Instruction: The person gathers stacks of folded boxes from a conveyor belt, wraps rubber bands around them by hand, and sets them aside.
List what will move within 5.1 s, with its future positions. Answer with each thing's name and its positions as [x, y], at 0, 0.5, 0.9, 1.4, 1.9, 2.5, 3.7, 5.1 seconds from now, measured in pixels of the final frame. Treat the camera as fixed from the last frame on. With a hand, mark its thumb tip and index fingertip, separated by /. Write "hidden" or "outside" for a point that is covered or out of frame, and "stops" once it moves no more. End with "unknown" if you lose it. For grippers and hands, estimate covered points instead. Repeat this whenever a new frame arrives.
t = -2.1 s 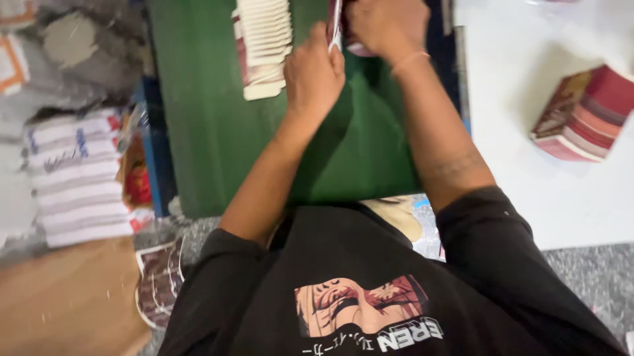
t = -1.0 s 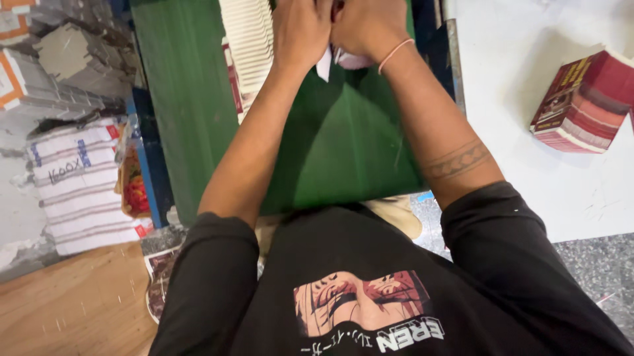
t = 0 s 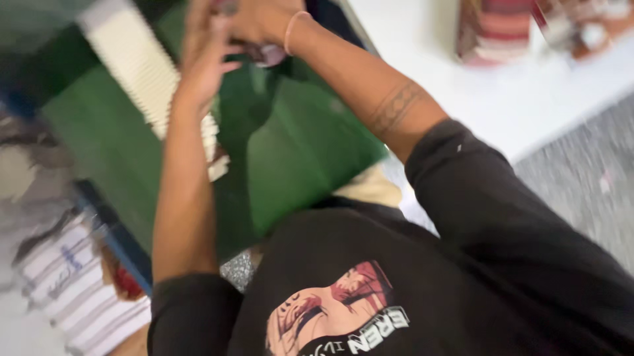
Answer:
stack of maroon folded boxes: [253, 35] [287, 231] [312, 193] [291, 178] [286, 156] [347, 78] [519, 79] [519, 79]
stack of maroon folded boxes: [149, 84] [149, 84] [149, 84] [149, 84] [149, 84] [149, 84] [231, 168] [217, 110]
left hand: [221, 22]/[219, 8] [248, 162]/[234, 148] [266, 173]/[253, 153] [157, 195]/[169, 159] [263, 187]/[267, 178] [272, 204]/[261, 183] [255, 215]/[196, 207] [178, 115]/[168, 97]
right hand: [219, 31]/[246, 29] [339, 229]/[272, 203] [364, 200]/[315, 188] [329, 203]/[283, 145] [312, 170]/[287, 138] [368, 71]/[362, 72] unknown

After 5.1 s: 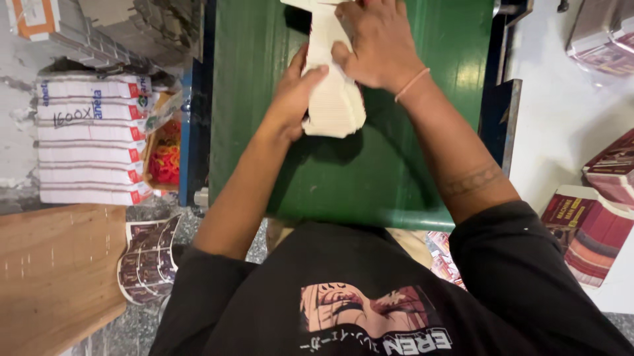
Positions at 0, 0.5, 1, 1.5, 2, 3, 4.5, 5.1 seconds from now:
stack of maroon folded boxes: [333, 84] [376, 69] [389, 48] [404, 36] [421, 10] [382, 213] [417, 154] [560, 125]
left hand: [322, 71]/[318, 48] [349, 130]/[367, 78] [423, 18]/[407, 6] [430, 31]/outside outside [362, 159]/[369, 149] [391, 214]/[384, 202] [337, 177]/[339, 164]
right hand: [337, 50]/[341, 15] [392, 103]/[409, 64] [415, 49]/[424, 28] [381, 101]/[438, 39] [397, 42]/[454, 9] [404, 254]/[381, 191] [420, 165]/[402, 157] [569, 105]/[572, 99]

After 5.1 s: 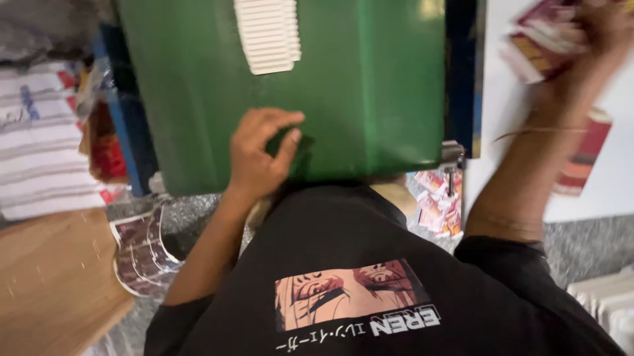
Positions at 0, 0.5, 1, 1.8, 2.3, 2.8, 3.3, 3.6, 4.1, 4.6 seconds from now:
stack of maroon folded boxes: [550, 40] [530, 59] hidden hidden hidden hidden hidden hidden hidden outside
stack of maroon folded boxes: [267, 35] [267, 35] [267, 35] [267, 35] [267, 35] [267, 35] [267, 35] [267, 35] [267, 35] [300, 54]
bunch of red rubber bands: hidden hidden hidden [95, 152] [86, 156] [101, 161] [119, 186] [134, 132] hidden hidden
red rubber band: hidden hidden hidden hidden hidden hidden hidden [135, 177] [198, 186] hidden
left hand: [301, 134]/[300, 118] [289, 78]/[211, 28] [98, 166]/[96, 159] [93, 160]/[93, 155] [93, 153]/[99, 149] [109, 163]/[119, 157] [137, 180]/[146, 180] [125, 178]/[141, 175] [185, 180]/[194, 181] [287, 145]/[260, 117]
right hand: [561, 13]/[564, 5] [522, 64]/[544, 64] [511, 83]/[519, 85] [296, 106]/[300, 102] [78, 162]/[60, 141] [96, 156]/[70, 131] [128, 181]/[109, 192] [141, 155]/[118, 145] [195, 206]/[186, 213] [353, 113]/[340, 94]

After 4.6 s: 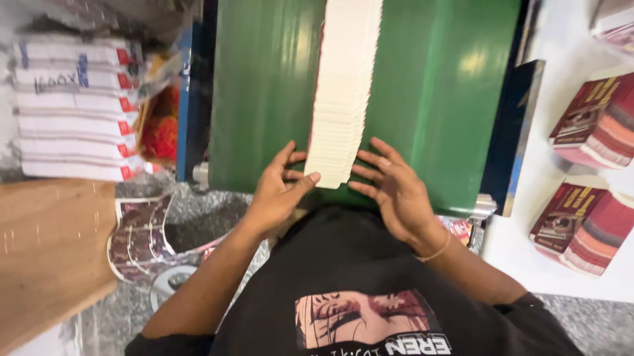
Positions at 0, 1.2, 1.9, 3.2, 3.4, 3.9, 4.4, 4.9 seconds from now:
stack of maroon folded boxes: [343, 99] [410, 134] outside [470, 44] [456, 157] [422, 217] [429, 238] [461, 203]
bunch of red rubber bands: hidden [455, 124] hidden hidden [472, 114] hidden hidden hidden
left hand: [314, 177]/[291, 146] [364, 199]/[356, 128] outside [437, 57]/outside [399, 160]/[457, 89] [383, 104]/[401, 97] [383, 187]/[396, 177] [319, 133]/[341, 120]
right hand: [385, 162]/[371, 140] [398, 155]/[420, 118] [472, 0]/outside [453, 67]/[493, 25] [447, 164]/[458, 119] [420, 230]/[430, 160] [455, 249]/[411, 176] [445, 230]/[427, 157]

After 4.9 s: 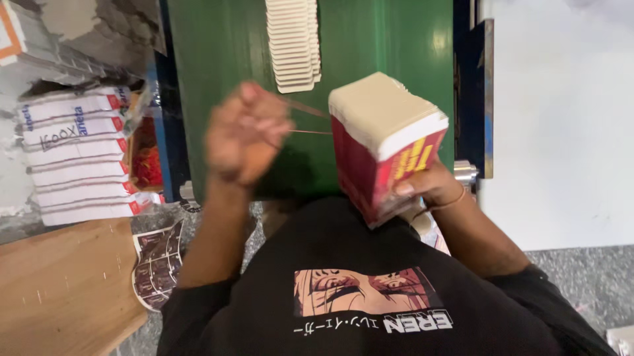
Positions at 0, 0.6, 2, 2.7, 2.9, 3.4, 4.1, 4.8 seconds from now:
stack of maroon folded boxes: [384, 146] [389, 105] [589, 148] hidden hidden hidden hidden hidden
stack of maroon folded boxes: [293, 44] [293, 44] [289, 46] [313, 100] [357, 25] [347, 2] [334, 119] [337, 107]
bunch of red rubber bands: hidden hidden hidden [360, 106] [403, 32] hidden hidden hidden
red rubber band: [302, 117] [352, 163] hidden hidden hidden hidden hidden hidden
left hand: [249, 113]/[268, 98] [360, 174]/[355, 156] [313, 127]/[257, 80] [307, 153]/[294, 109] [369, 68]/[350, 5] outside [324, 120]/[291, 63] [283, 110]/[250, 72]
right hand: [401, 184]/[375, 120] [392, 119]/[371, 118] [338, 106]/[330, 88] [321, 166]/[333, 102] [346, 85]/[379, 7] [373, 35]/[379, 12] [357, 124]/[362, 122] [385, 94]/[365, 87]

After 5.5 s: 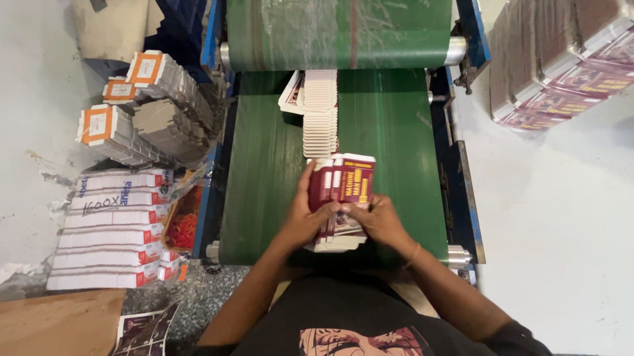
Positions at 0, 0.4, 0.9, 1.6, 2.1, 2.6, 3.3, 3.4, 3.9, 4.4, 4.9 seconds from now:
stack of maroon folded boxes: [340, 201] [355, 162] [379, 137] [379, 132] [384, 130] [396, 145] [406, 127] [404, 127] [398, 137] [401, 149] [405, 148]
small batch of maroon folded boxes: [320, 132] [320, 132] [320, 132] [306, 156] [311, 158] [231, 246] [395, 141] [397, 138] [394, 142] hidden hidden
few loose maroon folded boxes: [291, 94] [291, 94] [291, 94] [291, 94] [284, 121] [229, 185] [301, 91] [301, 91] [301, 91] [312, 106] [371, 152]
bunch of red rubber bands: hidden hidden [409, 126] [405, 120] [408, 117] [418, 119] [431, 121] [429, 122] [430, 132] [433, 133] [437, 135]
left hand: [336, 204]/[309, 162] [383, 149]/[352, 113] [325, 178]/[286, 158] [297, 138]/[300, 140] [305, 134]/[302, 124] [223, 233]/[223, 222] [374, 153]/[364, 132] [379, 148]/[367, 127] [393, 120]/[375, 120] [306, 103]/[299, 102] [371, 141]/[371, 132]
right hand: [347, 205]/[346, 202] [367, 173]/[375, 150] [374, 144]/[403, 123] [368, 142]/[397, 122] [377, 139]/[405, 114] [395, 153]/[417, 131] [383, 138]/[424, 116] [382, 142]/[422, 117] [377, 156]/[419, 117] [387, 153]/[432, 124] [390, 156]/[434, 126]

